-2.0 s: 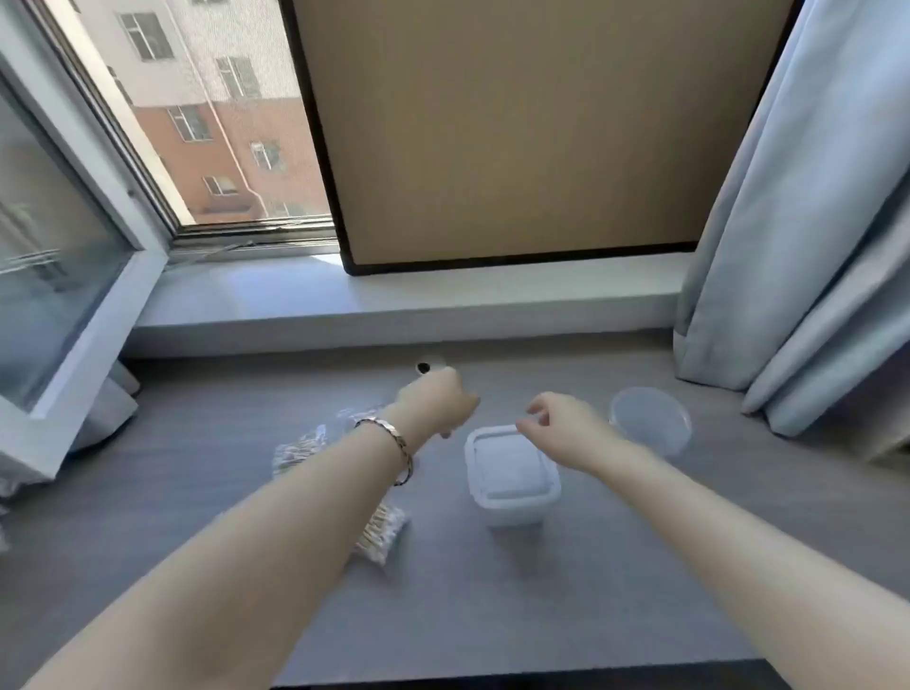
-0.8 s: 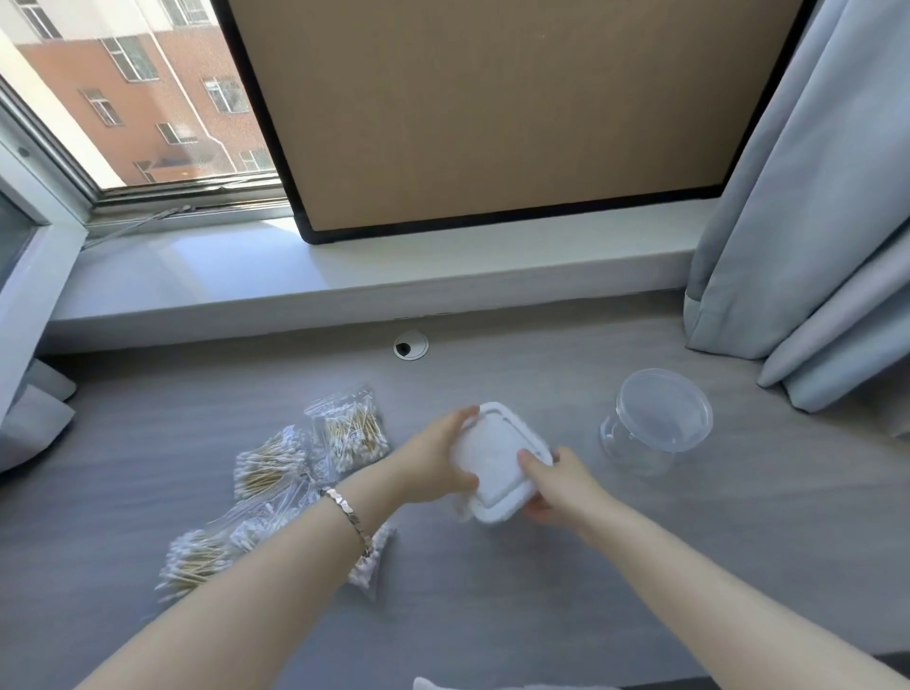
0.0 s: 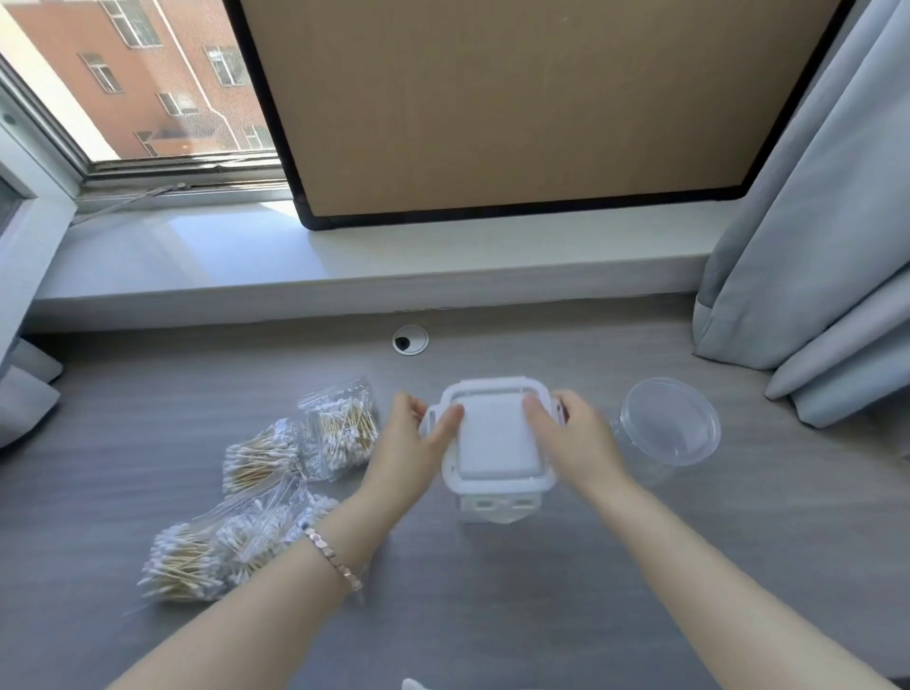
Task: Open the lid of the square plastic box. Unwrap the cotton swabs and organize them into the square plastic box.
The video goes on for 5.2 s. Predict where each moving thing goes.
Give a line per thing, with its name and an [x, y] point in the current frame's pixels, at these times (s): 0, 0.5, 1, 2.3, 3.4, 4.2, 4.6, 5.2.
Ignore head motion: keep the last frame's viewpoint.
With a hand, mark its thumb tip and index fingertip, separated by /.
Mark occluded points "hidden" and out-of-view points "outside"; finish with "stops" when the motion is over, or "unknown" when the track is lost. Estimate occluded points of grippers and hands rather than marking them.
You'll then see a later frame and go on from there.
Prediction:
white square lid with locking flaps: [496, 437] [651, 400] stops
clear zip bag of cotton swabs: [340, 425] [340, 425] [346, 413] [514, 418] [518, 457] [480, 395] [483, 429] [483, 437]
left hand: [456, 403]/[429, 413] [433, 403]/[434, 416] [374, 435]/[310, 406] [506, 387]/[515, 409] [515, 406]/[509, 437] [485, 447]/[479, 363] [483, 470]/[497, 386] [497, 484]/[481, 397]
right hand: [526, 396]/[531, 412] [661, 462]/[630, 446] [558, 398]/[553, 388] [501, 412]/[507, 392] [508, 421]/[501, 427] [523, 340]/[518, 335] [468, 453]/[475, 420] [500, 431]/[510, 426]

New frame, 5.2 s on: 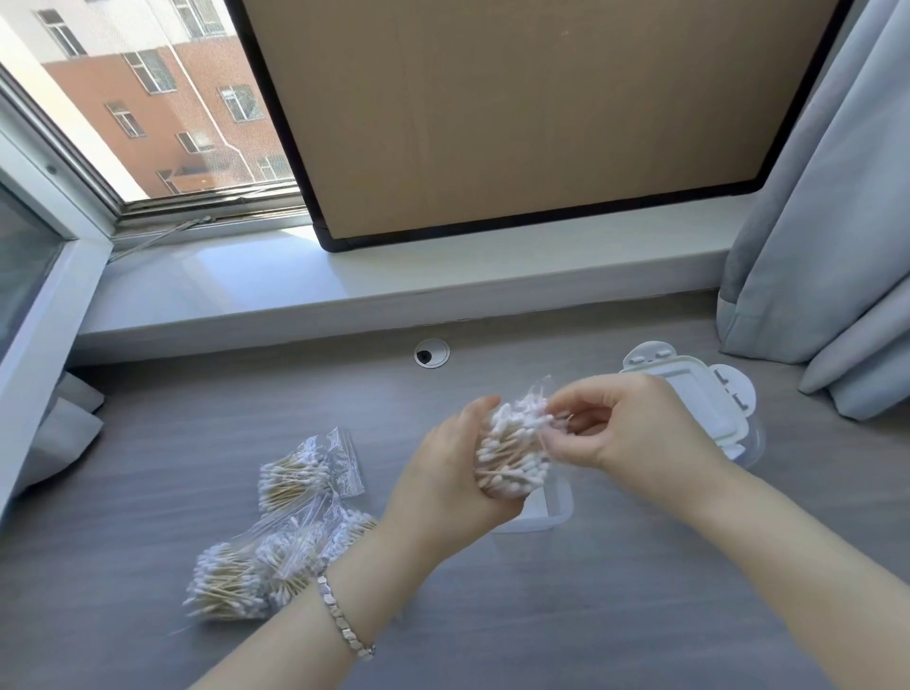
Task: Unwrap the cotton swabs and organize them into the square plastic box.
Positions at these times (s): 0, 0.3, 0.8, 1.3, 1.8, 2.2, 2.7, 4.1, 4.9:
clear zip bag of cotton swabs: [515, 444] [517, 447] [522, 453] [541, 454] [515, 477] [504, 477] [474, 491] [399, 477] [399, 477]
bunch of cotton swabs: hidden [559, 409] [559, 420] [581, 398] [557, 411] [570, 404] [547, 417] [572, 416] [620, 391]
left hand: [530, 491]/[508, 404] [526, 480]/[514, 436] [556, 471]/[528, 422] [538, 489]/[523, 457] [524, 493]/[521, 453] [497, 510]/[487, 485] [474, 518]/[459, 504] [567, 495]/[568, 489] [536, 464]/[526, 498]
right hand: [531, 437]/[542, 432] [531, 421]/[540, 377] [518, 413]/[516, 397] [583, 341]/[564, 352] [502, 412]/[524, 410] [544, 357]/[571, 376] [537, 357]/[574, 382] [536, 386]/[568, 382] [607, 333]/[623, 341]

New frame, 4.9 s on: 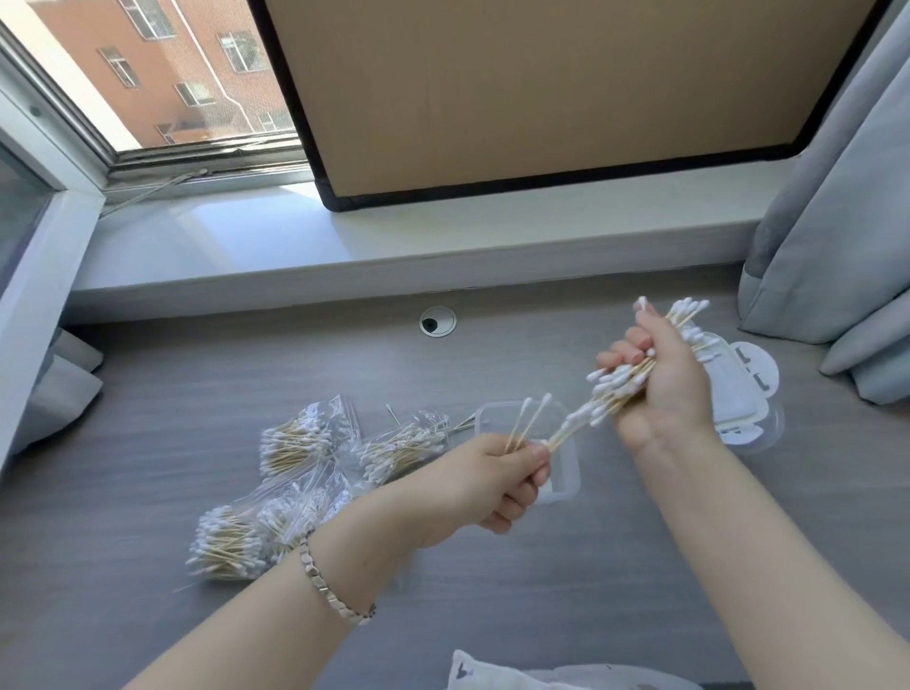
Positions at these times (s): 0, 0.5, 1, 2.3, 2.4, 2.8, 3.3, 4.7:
bunch of cotton swabs: [640, 367] [555, 418] [593, 416] [617, 358] [596, 380] [609, 382] [581, 401] [597, 669]
left hand: [547, 441]/[536, 476] [520, 393]/[540, 424] [517, 397]/[520, 435] [520, 414]/[551, 432] [516, 414]/[544, 428] [501, 403]/[565, 399] [561, 391]/[598, 381] [609, 590]/[643, 592]
right hand: [629, 306]/[647, 315] [520, 362]/[519, 389] [572, 360]/[570, 389] [582, 300]/[587, 314] [554, 334]/[562, 340] [543, 353]/[587, 339] [506, 401]/[550, 362] [545, 648]/[539, 638]

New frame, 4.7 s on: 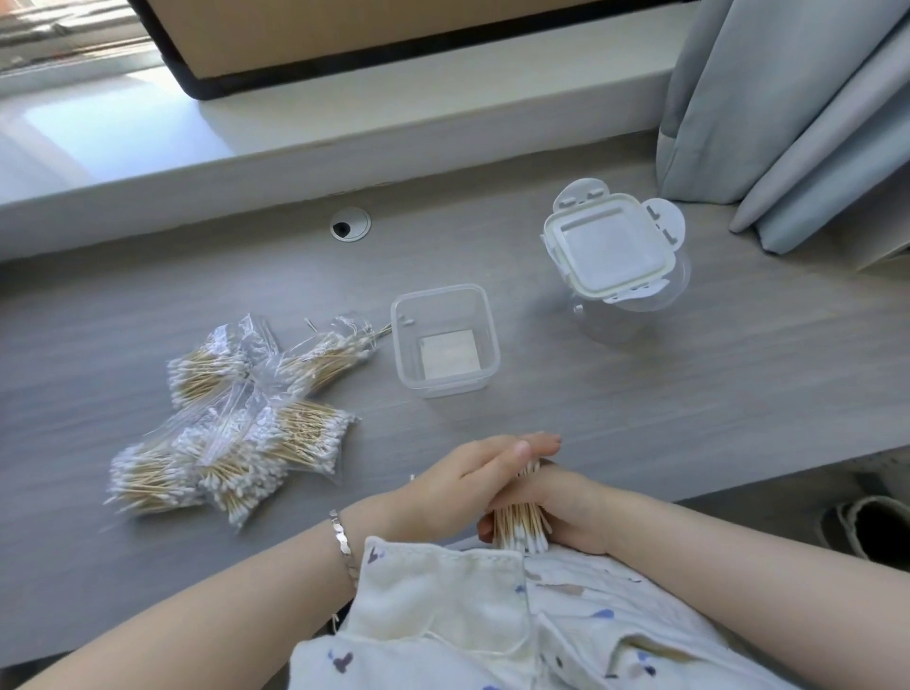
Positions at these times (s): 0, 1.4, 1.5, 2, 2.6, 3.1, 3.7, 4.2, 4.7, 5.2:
clear zip bag of cotton swabs: [327, 356] [327, 356] [327, 356] [327, 356] [336, 338] [341, 338] [313, 270] [382, 304] [403, 289] [420, 265]
bunch of cotton swabs: [520, 515] [454, 364] stops
bunch of cotton swabs: [327, 361] [327, 361] [327, 361] hidden hidden [342, 347] [331, 289] [403, 298] [424, 296] [437, 271]
single cotton swab: [328, 473] [328, 473] [328, 473] [331, 383] hidden hidden hidden hidden hidden hidden
left hand: [525, 446]/[560, 444] [391, 363]/[381, 391] [410, 424]/[376, 446] [399, 358]/[388, 381] [365, 366]/[321, 312] [322, 361]/[308, 311] [364, 300]/[349, 287] [411, 345]/[387, 283] [436, 316]/[400, 230] [419, 272]/[430, 272]
right hand: [472, 507]/[465, 499] [456, 337]/[463, 357] [459, 327]/[457, 343] [413, 344]/[410, 338] [439, 329]/[452, 350] [385, 300]/[381, 307] [327, 267]/[352, 270] [389, 322]/[391, 304] [420, 281]/[428, 287] [439, 223]/[456, 252]

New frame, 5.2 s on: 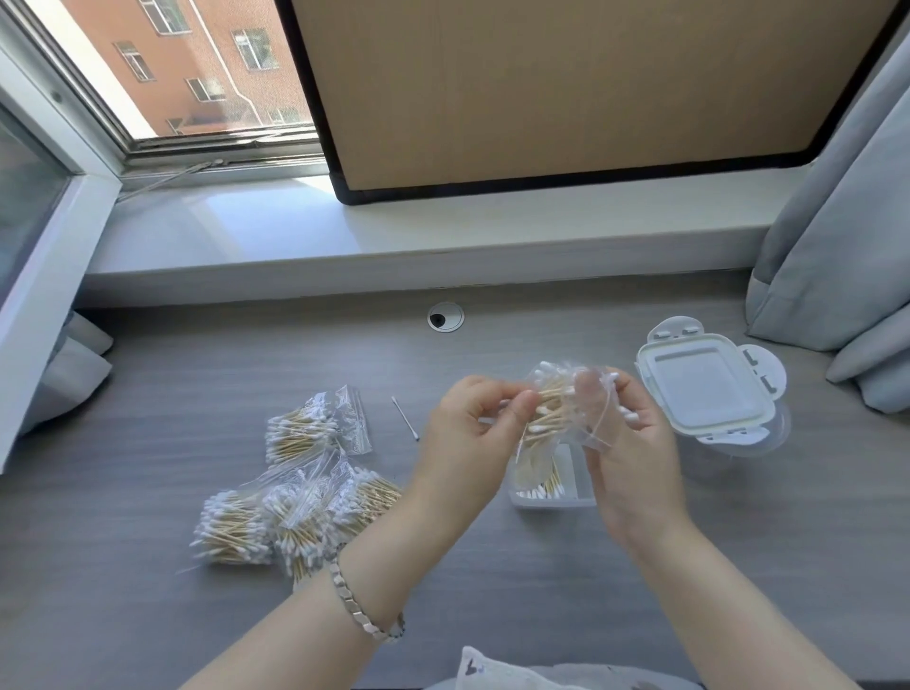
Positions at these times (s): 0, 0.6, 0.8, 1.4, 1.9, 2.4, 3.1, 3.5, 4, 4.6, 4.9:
clear zip bag of cotton swabs: [563, 410] [562, 413] [553, 419] [430, 460] [438, 464] stops
bunch of cotton swabs: [569, 410] [589, 414] [588, 415] [640, 403] [585, 414] [567, 423] [553, 405] [600, 406] [605, 402] [596, 407] [583, 443]
left hand: [533, 393]/[547, 398] [516, 392]/[533, 406] [494, 389]/[513, 403] [399, 441]/[407, 455] [583, 490]/[551, 353] [536, 452]/[540, 432] [537, 530]/[518, 510] [588, 461]/[563, 399] [530, 382]/[604, 378] [561, 378]/[570, 365] [593, 514]/[582, 349]
right hand: [578, 370]/[577, 387] [589, 360]/[608, 375] [582, 367]/[604, 375] [646, 348]/[654, 350] [583, 359]/[595, 356] [580, 367]/[563, 397] [508, 386]/[495, 406] [598, 356]/[577, 378] [543, 359]/[594, 349] [539, 374]/[567, 401] [521, 418]/[540, 422]

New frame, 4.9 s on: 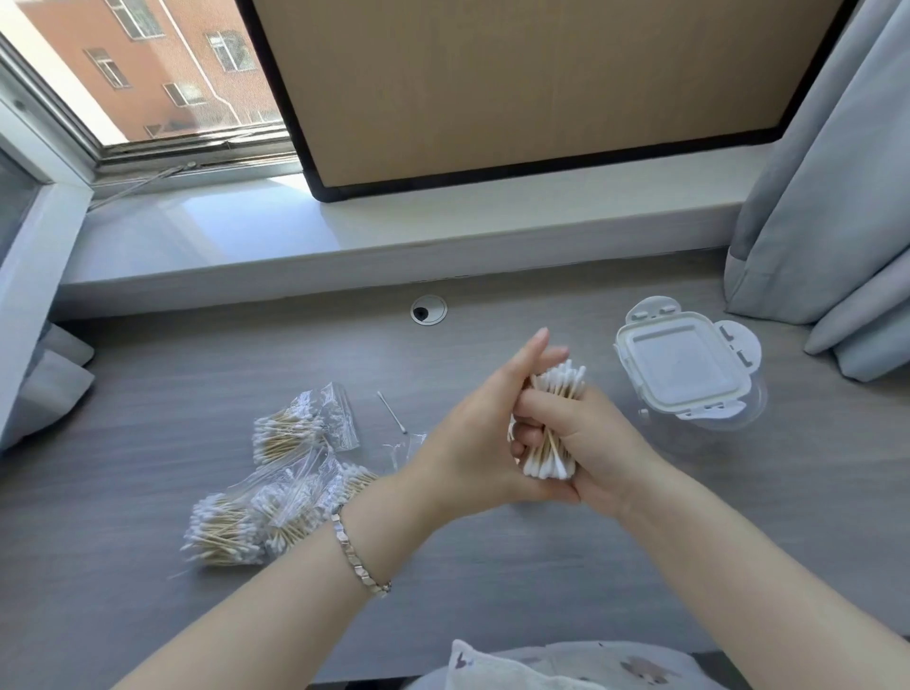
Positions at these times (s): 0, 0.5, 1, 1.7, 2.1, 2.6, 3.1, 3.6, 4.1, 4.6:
clear zip bag of cotton swabs: [407, 452] [407, 452] [407, 452] [407, 452] [407, 452] [407, 452] [407, 452] [407, 452] [429, 413] [376, 349]
bunch of cotton swabs: [553, 421] [552, 459] [537, 459] [522, 445] [518, 451] [529, 456] stops
single cotton swab: [391, 413] [391, 413] [391, 413] [391, 413] [391, 413] [391, 413] [449, 386] [529, 349] hidden hidden
clear zip bag of cotton swabs: [348, 488] [348, 488] [348, 488] [348, 488] [348, 488] [348, 488] [348, 488] [348, 488] [348, 488] [374, 513]
left hand: [571, 492]/[552, 331] [574, 543]/[571, 362] [561, 520]/[545, 385] [508, 441]/[497, 411] [510, 444]/[498, 421] [471, 386]/[462, 389] [394, 419]/[397, 419] [523, 388]/[505, 358] [417, 411]/[423, 400] [365, 512]/[393, 471]
right hand: [498, 402]/[514, 405] [494, 450]/[499, 433] [494, 463]/[487, 458] [553, 426]/[549, 409] [558, 427]/[556, 416] [539, 442]/[538, 451] [524, 407]/[521, 411] [503, 359]/[494, 373] [523, 419]/[547, 440] [491, 418]/[487, 427]

